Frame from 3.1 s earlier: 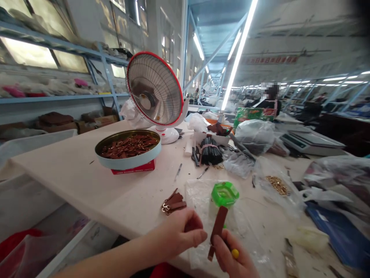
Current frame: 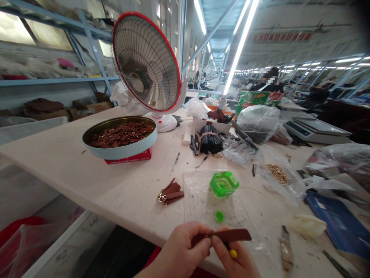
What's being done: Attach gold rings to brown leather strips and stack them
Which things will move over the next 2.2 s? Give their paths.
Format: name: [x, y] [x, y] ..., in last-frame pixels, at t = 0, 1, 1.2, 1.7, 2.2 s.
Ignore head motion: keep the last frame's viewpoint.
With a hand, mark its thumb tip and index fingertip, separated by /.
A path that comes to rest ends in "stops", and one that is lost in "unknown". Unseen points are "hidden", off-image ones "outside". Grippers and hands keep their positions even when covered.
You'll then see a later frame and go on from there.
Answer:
yellow-handled awl: [233, 253] [245, 221] [258, 229] [258, 250] [246, 268]
brown leather strip with gold ring: [231, 236] [211, 209] [215, 211] [225, 228] [227, 237]
left hand: [212, 243]/[215, 244] [204, 218]/[202, 220] [210, 223]/[206, 225] [217, 244]/[210, 245] [212, 252]/[209, 254]
right hand: [213, 237]/[210, 239] [246, 208]/[236, 212] [261, 214]/[246, 219] [266, 227]/[251, 245] [227, 245]/[220, 251]

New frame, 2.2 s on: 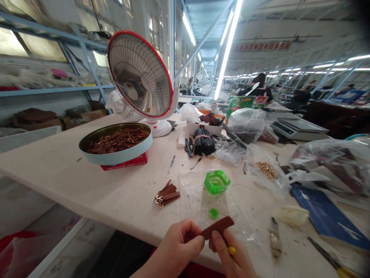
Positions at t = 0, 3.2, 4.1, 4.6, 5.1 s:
yellow-handled awl: [231, 250] [210, 230] [217, 230] [217, 236] [219, 242]
brown leather strip with gold ring: [217, 228] [165, 190] stops
brown leather strip with gold ring: hidden [201, 210] [206, 214] [215, 224] [214, 220]
left hand: [203, 240]/[201, 243] [186, 230]/[183, 234] [197, 237]/[192, 233] [198, 238]/[191, 235] [198, 230]/[199, 236]
right hand: [215, 232]/[211, 240] [192, 219]/[190, 228] [199, 223]/[195, 231] unknown

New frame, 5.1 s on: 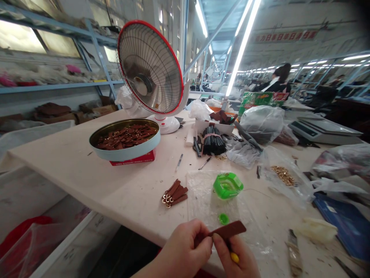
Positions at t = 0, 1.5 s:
yellow-handled awl: [234, 257] [263, 245]
left hand: [211, 240]/[210, 247] [219, 234]/[217, 240]
right hand: [212, 233]/[211, 239] [274, 226]/[256, 239]

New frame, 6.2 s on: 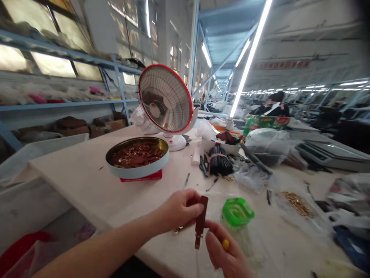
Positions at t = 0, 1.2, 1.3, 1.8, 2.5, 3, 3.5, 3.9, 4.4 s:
yellow-handled awl: [225, 245] outside outside outside outside outside outside [275, 265] [267, 259]
brown leather strip with gold ring: [201, 219] [251, 256] [248, 256] [244, 257] [246, 264] [247, 262] [242, 257] [234, 243] [232, 240]
left hand: [203, 207]/[201, 207] outside outside outside outside [235, 277]/outside [232, 269]/[230, 274] [228, 255]/[224, 262] [227, 251]/[222, 258]
right hand: [211, 236]/[201, 229] [241, 264]/[238, 272] [240, 265]/[237, 273] [235, 266]/[230, 272] [238, 273]/outside [234, 267]/[232, 275] [244, 259]/outside [273, 248]/[261, 251] [267, 243]/[257, 247]

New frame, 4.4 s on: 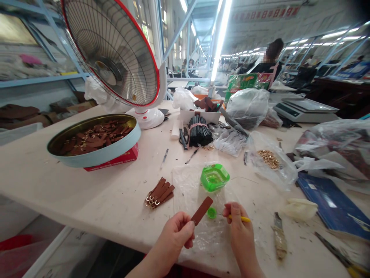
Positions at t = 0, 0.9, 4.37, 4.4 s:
yellow-handled awl: [236, 218] [265, 262] [213, 249] [212, 249]
brown leather strip with gold ring: [201, 211] [208, 225] [150, 187] [150, 187]
left hand: [195, 223]/[190, 230] [194, 248]/[192, 256] [175, 253]/[170, 250] [180, 256]/[174, 254]
right hand: [236, 205]/[228, 209] [285, 240]/[259, 248] unknown

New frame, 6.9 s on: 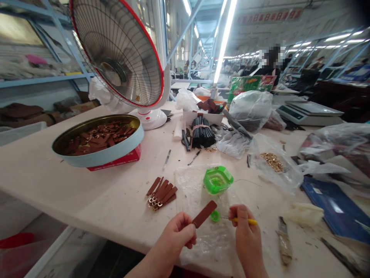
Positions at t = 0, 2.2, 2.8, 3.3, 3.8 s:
brown leather strip with gold ring: [204, 215] [155, 191] hidden hidden hidden
brown leather strip with gold ring: hidden hidden hidden [56, 125] [177, 229]
left hand: [194, 230]/[193, 231] [150, 204]/[152, 207] [98, 136]/[97, 137] [74, 126]/[74, 128] [173, 224]/[169, 221]

